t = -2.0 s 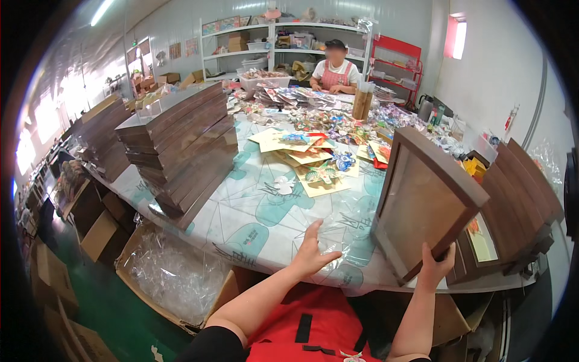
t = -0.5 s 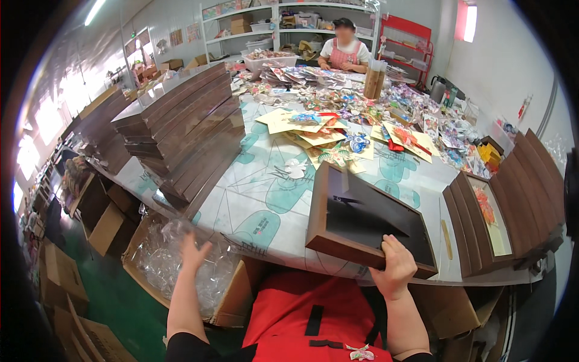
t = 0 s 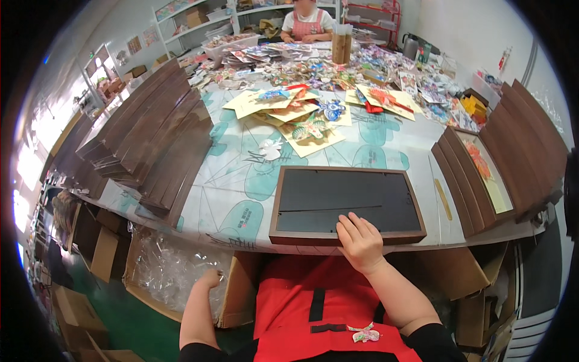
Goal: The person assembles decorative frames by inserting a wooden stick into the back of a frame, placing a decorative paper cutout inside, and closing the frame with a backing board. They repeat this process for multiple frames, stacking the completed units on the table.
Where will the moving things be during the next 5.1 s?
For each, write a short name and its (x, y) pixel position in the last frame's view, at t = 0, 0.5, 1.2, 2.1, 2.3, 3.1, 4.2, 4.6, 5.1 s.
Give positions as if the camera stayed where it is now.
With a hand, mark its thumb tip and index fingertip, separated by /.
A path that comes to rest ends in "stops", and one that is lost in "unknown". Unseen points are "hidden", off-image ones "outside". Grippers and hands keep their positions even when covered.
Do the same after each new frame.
brown wooden shadow-box frame: (346, 205) (342, 197) (340, 198) (337, 199) (338, 197) (335, 196) (336, 196) (333, 198) (330, 196)
black backing board with stand: (346, 201) (343, 195) (341, 196) (337, 195) (337, 195) (334, 195) stops
flat wooden stick: (442, 199) (442, 199) (443, 177) (347, 222) (347, 208) (283, 212) (340, 172) (377, 171) (386, 174)
left hand: (223, 280)/(219, 275) (198, 255)/(195, 245) (279, 244)/(283, 232) (327, 236)/(322, 223) (309, 223)/(300, 203) (271, 220)/(267, 204) (273, 221)/(267, 202) (272, 223)/(266, 203) (264, 216)/(254, 196)
right hand: (345, 232)/(342, 225) (378, 218)/(378, 210) (451, 192)/(449, 191) (351, 225)/(369, 222) (356, 219)/(360, 211) (305, 219)/(297, 211) (356, 182)/(354, 175) (386, 185)/(384, 178) (395, 190)/(391, 184)

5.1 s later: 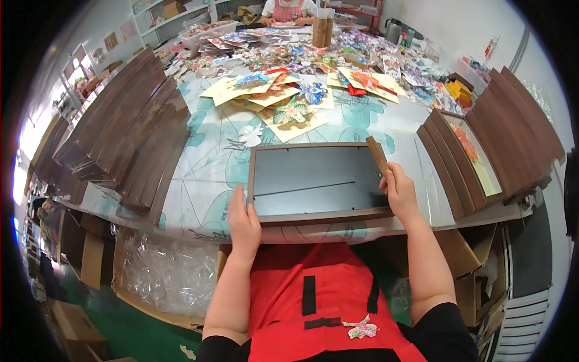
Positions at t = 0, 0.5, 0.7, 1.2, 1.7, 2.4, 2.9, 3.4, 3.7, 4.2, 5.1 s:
brown wooden shadow-box frame: (318, 182) (318, 184) (317, 184) (320, 184) (296, 196) (288, 191) (297, 192) (306, 197) (324, 191) (331, 202) (334, 197)
black backing board with stand: (318, 180) (318, 181) (317, 182) (320, 181) (296, 196) (288, 191) (297, 192) (306, 197) (324, 189) (331, 202) (334, 197)
flat wooden stick: (378, 157) (359, 207) (356, 208) (392, 181) (371, 209) (339, 225) (381, 193) (416, 182) stops
left hand: (250, 206)/(239, 186) (350, 224)/(347, 202) (349, 222)/(345, 207) (346, 224)/(351, 213) (276, 228)/(281, 215) (341, 240)/(331, 229) (314, 233)/(320, 221) (284, 234)/(284, 225) (355, 222)/(351, 207) (289, 209)/(275, 212) (291, 206)/(284, 208)
right hand: (385, 174)/(381, 168) (371, 205)/(381, 211) (369, 206)/(380, 209) (397, 195)/(397, 194) (377, 210)/(386, 214) (345, 219)/(364, 214) (383, 199)/(389, 196) (396, 208)/(396, 199) (404, 222)/(402, 215) (368, 216)/(380, 195) (378, 197)/(379, 192)

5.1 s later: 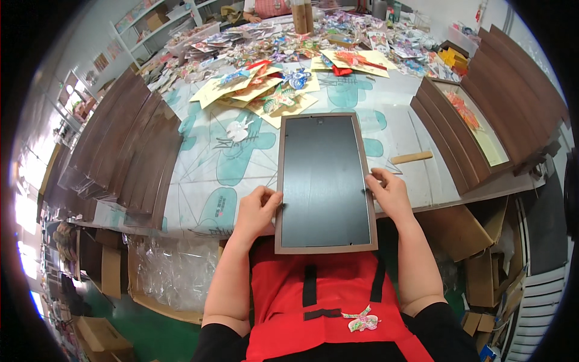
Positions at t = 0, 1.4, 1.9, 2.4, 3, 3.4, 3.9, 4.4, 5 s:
brown wooden shadow-box frame: (324, 181) (325, 174) (330, 176) (334, 176) (332, 177) (368, 229) (326, 180) stops
black backing board with stand: (324, 181) (317, 183) (320, 185) (323, 181) (327, 180) (321, 157) (215, 178) (219, 191) (219, 191)
cream card with red kite and tassel: (255, 88) (255, 88) (255, 88) (255, 88) (255, 88) (255, 88) (255, 88) (255, 88) (249, 72)
left hand: (279, 195)/(274, 197) (305, 118)/(299, 106) (310, 122)/(307, 108) (350, 252)/(355, 242) (318, 208)/(301, 186) (314, 198)/(303, 169) (189, 197)/(194, 184) (225, 139)/(223, 129) (246, 90)/(236, 77)
right hand: (368, 176)/(371, 172) (358, 147)/(360, 156) (360, 144)/(361, 155) (363, 142)/(362, 153) (364, 143)/(366, 154) (363, 143)/(365, 153) stops

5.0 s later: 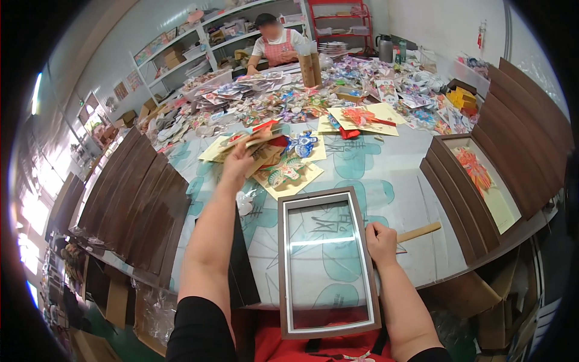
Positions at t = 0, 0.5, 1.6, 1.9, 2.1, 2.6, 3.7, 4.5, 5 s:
brown wooden shadow-box frame: (327, 263) (328, 257) (329, 301) stops
cream card with red kite and tassel: (255, 138) (183, 224) (290, 272) (306, 259) (305, 259) (271, 281) (267, 292) (259, 298) (204, 307)
left hand: (253, 158)/(244, 142) (119, 178)/(117, 165) (270, 307)/(257, 296) (256, 322)/(252, 315) (197, 312)/(181, 302) (271, 299)/(260, 294) (232, 325)/(232, 306) (224, 312)/(225, 293) (223, 302)/(225, 274)
right hand: (370, 224)/(370, 231) (372, 218)/(371, 222) (315, 301)/(312, 286) (330, 289)/(326, 274) (332, 289)/(328, 274) (301, 319)/(300, 300) (309, 318)/(306, 299) (309, 325)/(293, 309) (246, 298)/(242, 293)

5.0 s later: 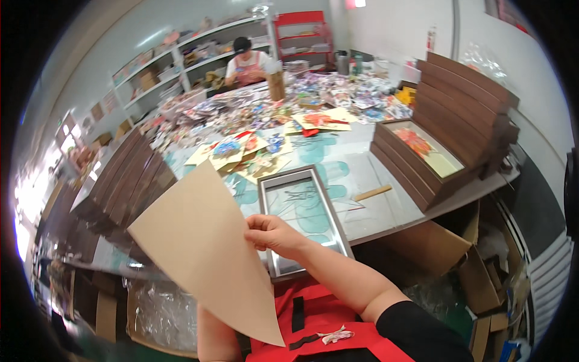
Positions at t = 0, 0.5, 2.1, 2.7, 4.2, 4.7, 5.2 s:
black backing board with stand: (212, 234) (212, 234) (212, 234) (212, 234) (241, 223) (306, 212) (308, 220)
cream card with red kite and tassel: (210, 244) (210, 221) (312, 217) (310, 219) (310, 225) hidden hidden
left hand: (225, 243)/(225, 225) (183, 252)/(189, 241) (231, 291)/(234, 286) (211, 275)/(214, 273) (217, 271)/(216, 264) (263, 267)/(260, 252) (283, 273)/(273, 254)
right hand: (244, 233)/(240, 232) (274, 239)/(270, 228) (332, 192)/(330, 188) (330, 196)/(328, 194) (289, 201)/(290, 187) (336, 204)/(331, 192) (333, 212)/(332, 201)

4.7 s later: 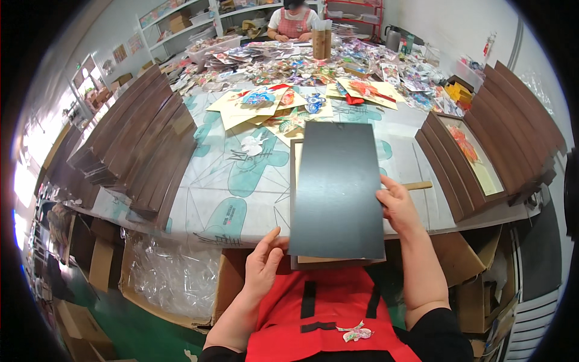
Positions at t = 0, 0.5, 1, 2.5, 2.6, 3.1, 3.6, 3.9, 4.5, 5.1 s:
brown frame with orange kite artwork: (470, 155) (470, 155) (470, 155) (471, 161) (470, 161) (477, 175) (475, 167) (465, 156) stops
left hand: (279, 249)/(277, 230) (300, 257)/(292, 233) (309, 245)/(304, 219) (336, 258)/(340, 229) (337, 259)/(340, 229) (339, 259)/(340, 230) (341, 261)/(340, 231) (339, 260)/(339, 229) (341, 259)/(341, 230) (342, 258)/(348, 233)
right hand: (376, 192)/(370, 174) (366, 197)/(366, 183) (370, 214)/(370, 198) (487, 195)/(487, 203) (489, 196)/(484, 202) (499, 216)/(495, 211) (501, 208)/(495, 203) (493, 189)/(488, 191) (417, 233)/(421, 225) (374, 247)/(381, 243)

